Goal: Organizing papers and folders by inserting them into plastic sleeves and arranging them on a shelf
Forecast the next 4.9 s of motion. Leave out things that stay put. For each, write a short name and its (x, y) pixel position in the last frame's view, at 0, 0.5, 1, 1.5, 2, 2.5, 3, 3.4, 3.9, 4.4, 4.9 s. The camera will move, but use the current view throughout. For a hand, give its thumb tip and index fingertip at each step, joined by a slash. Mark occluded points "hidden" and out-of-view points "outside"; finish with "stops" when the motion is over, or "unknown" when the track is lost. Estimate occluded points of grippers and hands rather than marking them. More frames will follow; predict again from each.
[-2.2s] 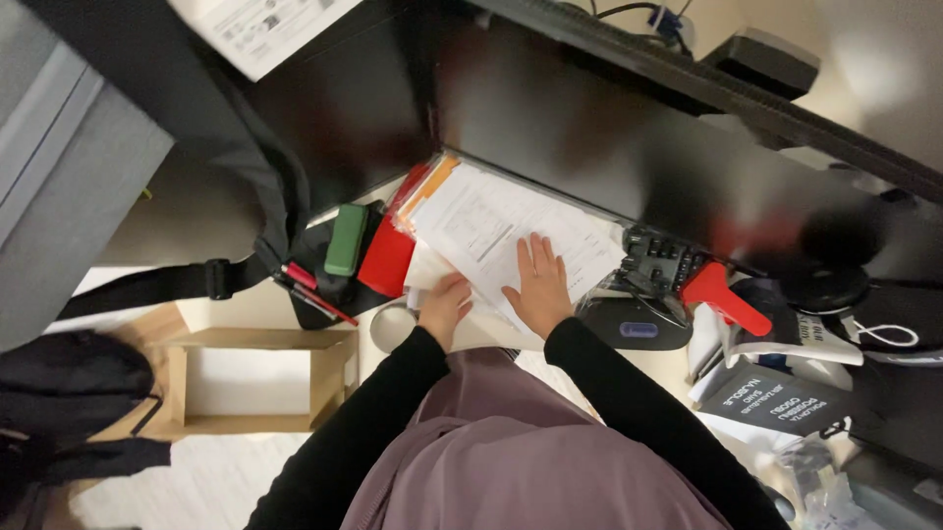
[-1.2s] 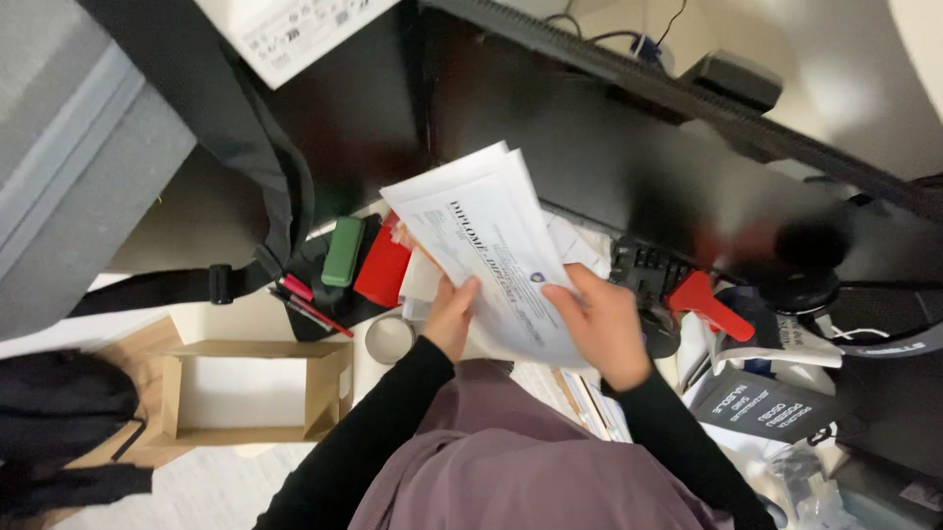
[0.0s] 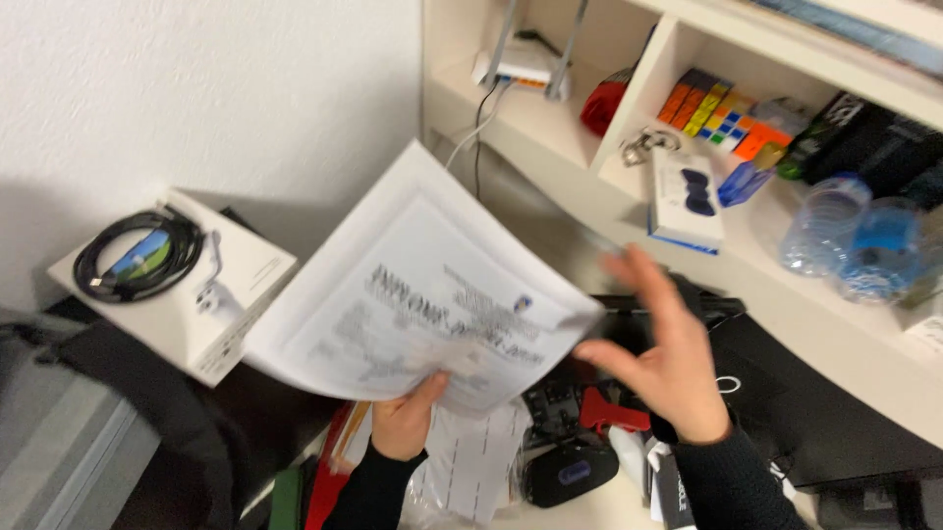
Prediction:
diploma papers: (420, 302) (718, 98) outside outside outside hidden hidden hidden hidden hidden hidden
white sheets in clear sleeve: (469, 459) (469, 459) (469, 459) (469, 459) (469, 459) (469, 459) (469, 459) (391, 421) (385, 423) (379, 423) (368, 420)
left hand: (440, 375)/(426, 338) (464, 346)/(469, 316) (506, 323)/(504, 294) (506, 324)/(501, 295) (497, 333)/(497, 299) (388, 450)/(390, 432) (401, 513)/(400, 504) (422, 472)/(407, 480) (412, 464)/(416, 474) (429, 464)/(436, 478) (358, 459)/(358, 458)
right hand: (590, 343)/(642, 244) outside outside outside (740, 92)/(794, 30) (538, 401)/(521, 387) (470, 447)/(456, 431) (455, 472)/(453, 423) (443, 508)/(436, 451) (439, 513)/(436, 457) (479, 442)/(478, 438)

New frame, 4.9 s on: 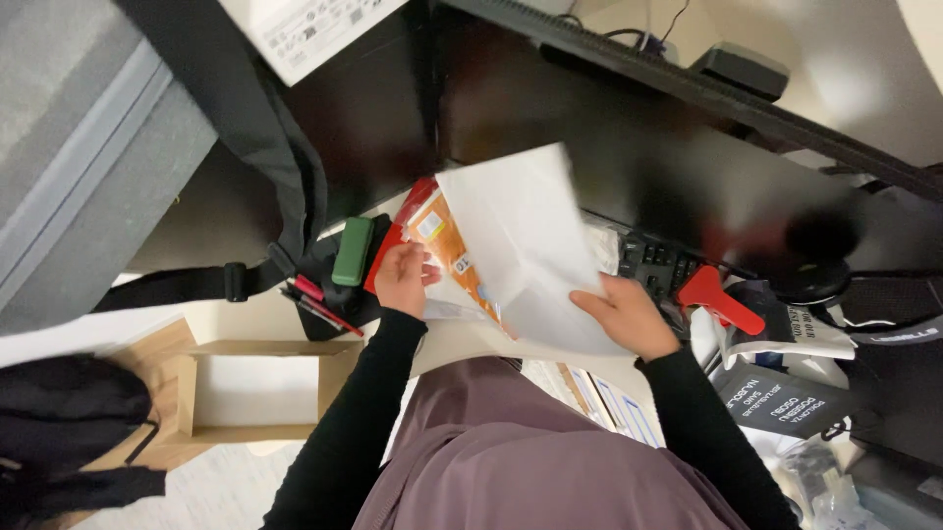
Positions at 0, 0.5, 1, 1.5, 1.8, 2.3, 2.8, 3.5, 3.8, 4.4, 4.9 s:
white sheets in clear sleeve: (528, 247) (579, 207) (685, 168) hidden hidden outside outside hidden hidden hidden hidden
orange A4 transfer paper pack: (449, 253) (449, 253) (449, 253) (449, 253) (449, 253) (449, 253) (449, 253) (449, 253) (449, 253) (503, 257) (484, 254)
left hand: (427, 253)/(426, 251) (522, 273)/(516, 246) (595, 238)/(603, 208) (794, 141)/(819, 98) (748, 144)/(750, 94) (735, 148)/(733, 99) (725, 147)/(727, 101) (776, 151)/(808, 97) (620, 241)/(639, 216) (458, 337)/(454, 322) (464, 334)/(457, 326)
right hand: (571, 294)/(569, 289) (637, 281)/(660, 247) (786, 297)/(793, 253) unknown

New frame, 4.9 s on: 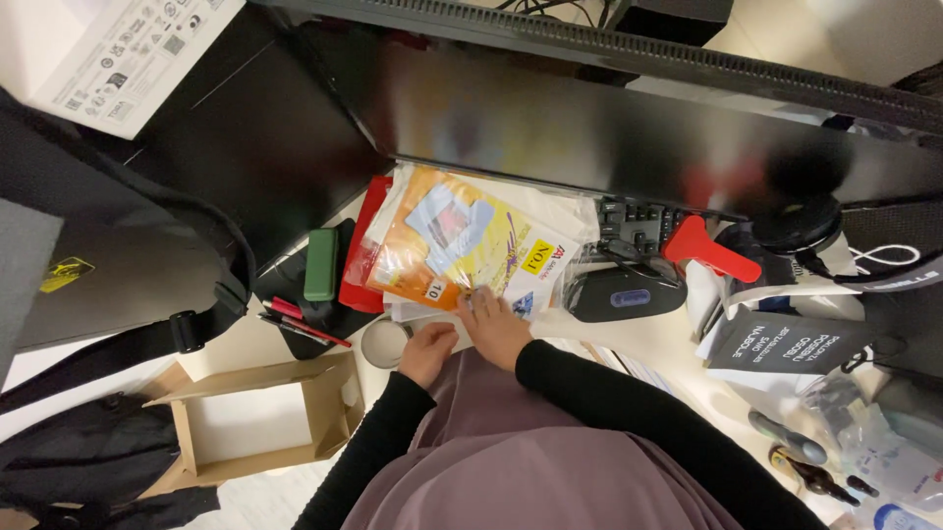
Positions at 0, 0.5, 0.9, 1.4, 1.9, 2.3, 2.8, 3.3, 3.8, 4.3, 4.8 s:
orange A4 transfer paper pack: (469, 247) (467, 268) (532, 308) hidden hidden hidden hidden hidden hidden hidden hidden
black headphones: (832, 243) (832, 243) (832, 243) (832, 243) (832, 243) (832, 243) (832, 243) (921, 244) outside outside outside
left hand: (456, 334)/(450, 324) (465, 299)/(454, 310) (499, 362)/(495, 299) (685, 313)/(703, 197) (735, 256)/(783, 165) (664, 180)/(689, 113) (656, 177)/(679, 118) (634, 273)/(651, 247) (605, 313)/(617, 293) (623, 317)/(636, 301) (630, 337)/(644, 327)
right hand: (472, 321)/(459, 297) (517, 334)/(495, 316) (748, 367)/(677, 333) unknown

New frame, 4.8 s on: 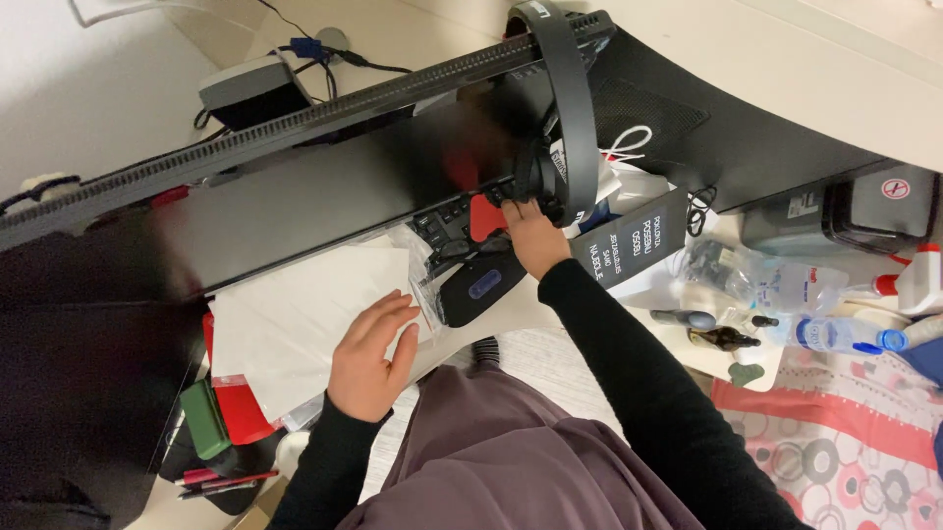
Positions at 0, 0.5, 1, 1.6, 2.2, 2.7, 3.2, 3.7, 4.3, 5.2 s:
black gift bag with white lettering: (631, 243) (654, 226) (695, 229) (604, 260) (587, 282) (716, 220) (693, 224) stops
black oval glasses case: (482, 286) (482, 286) (482, 286) (482, 286) (482, 286) (482, 286) (482, 286) (490, 283) (499, 279) (464, 308)
stack of papers and plastic sleeves: (309, 324) (309, 324) (309, 324) (309, 324) (309, 324) (309, 324) (309, 324) (309, 324) (309, 324) (265, 339)
left hand: (411, 326)/(417, 312) (464, 308)/(470, 296) (515, 309)/(522, 297) (556, 280)/(542, 260) (529, 278)/(532, 260) (487, 303)/(497, 291) (378, 349)/(380, 335) (361, 364)/(360, 351) (356, 388)/(355, 384) (375, 394)/(382, 388)
right hand: (511, 231)/(506, 201) (579, 249)/(621, 216) (630, 268)/(638, 241) (537, 319)/(532, 309) (582, 307)/(589, 295) (723, 246)/(712, 251) (556, 285)/(562, 270) (507, 307)/(478, 264) (510, 306)/(502, 253) (417, 321)/(421, 300)

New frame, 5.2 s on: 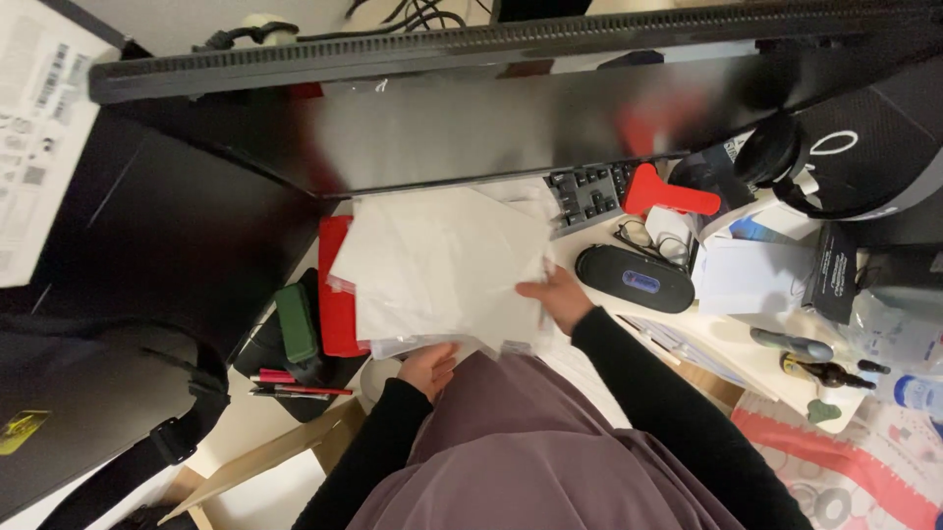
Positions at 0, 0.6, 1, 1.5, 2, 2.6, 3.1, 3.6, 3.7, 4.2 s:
stack of papers and plastic sleeves: (445, 268) (593, 287) (607, 335) (743, 341) (822, 316) (738, 309) (575, 298) (464, 284) (450, 276) (424, 275)
left hand: (450, 345)/(452, 341) (410, 332)/(398, 315) (500, 332)/(499, 321) (617, 356)/(609, 322) (709, 362)/(682, 333) (641, 363)/(625, 316) (514, 350)/(501, 319) (381, 317)/(368, 303) (356, 301)/(344, 287) (331, 311)/(300, 312)
right hand: (524, 289)/(529, 268) (655, 324)/(657, 300) (702, 356)/(697, 348) (886, 372)/(887, 344) (889, 347)/(846, 308) (748, 387)/(742, 351) (664, 326)/(667, 307) (550, 287)/(559, 267) (540, 284)/(545, 268) (525, 284)/(549, 256)

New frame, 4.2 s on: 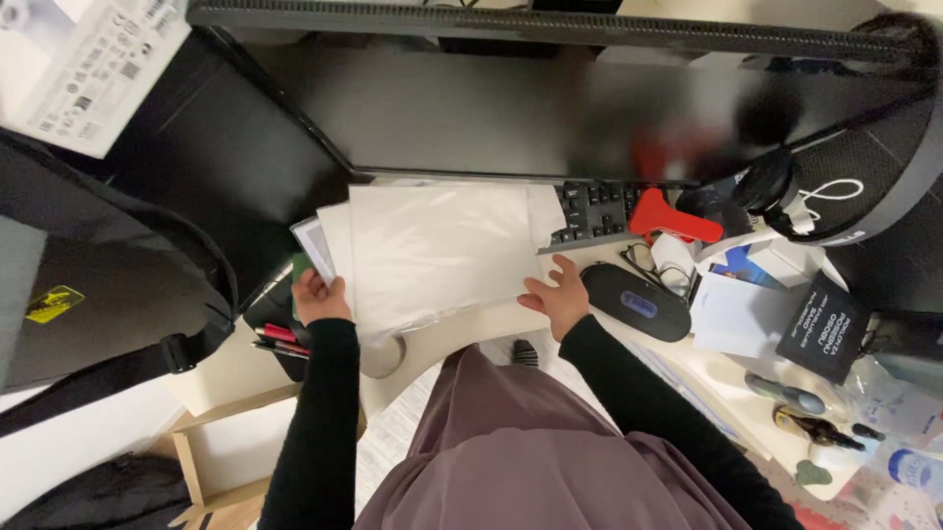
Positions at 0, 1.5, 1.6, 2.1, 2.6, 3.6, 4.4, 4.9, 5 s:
stack of papers and plastic sleeves: (435, 258) (527, 357) stops
glossy cream sheets in sleeve: hidden (406, 288) (419, 295) (424, 301) (431, 302) outside hidden hidden hidden
white paper tissue: (545, 211) (595, 249) (558, 236) (573, 242) (631, 262) outside (772, 229) (650, 272) (650, 272)
left hand: (340, 278)/(311, 273) (345, 339)/(338, 303) (364, 335)/(359, 296) (377, 325)/(382, 287) (348, 318)/(352, 288) (384, 145)/(447, 94) (591, 93)/(584, 38) (597, 90)/(596, 22) (592, 96)/(602, 23)
right hand: (530, 280)/(557, 260) (625, 281)/(656, 217) (560, 275)/(595, 198) (449, 270)/(418, 236) (540, 273)/(529, 239) outside unknown

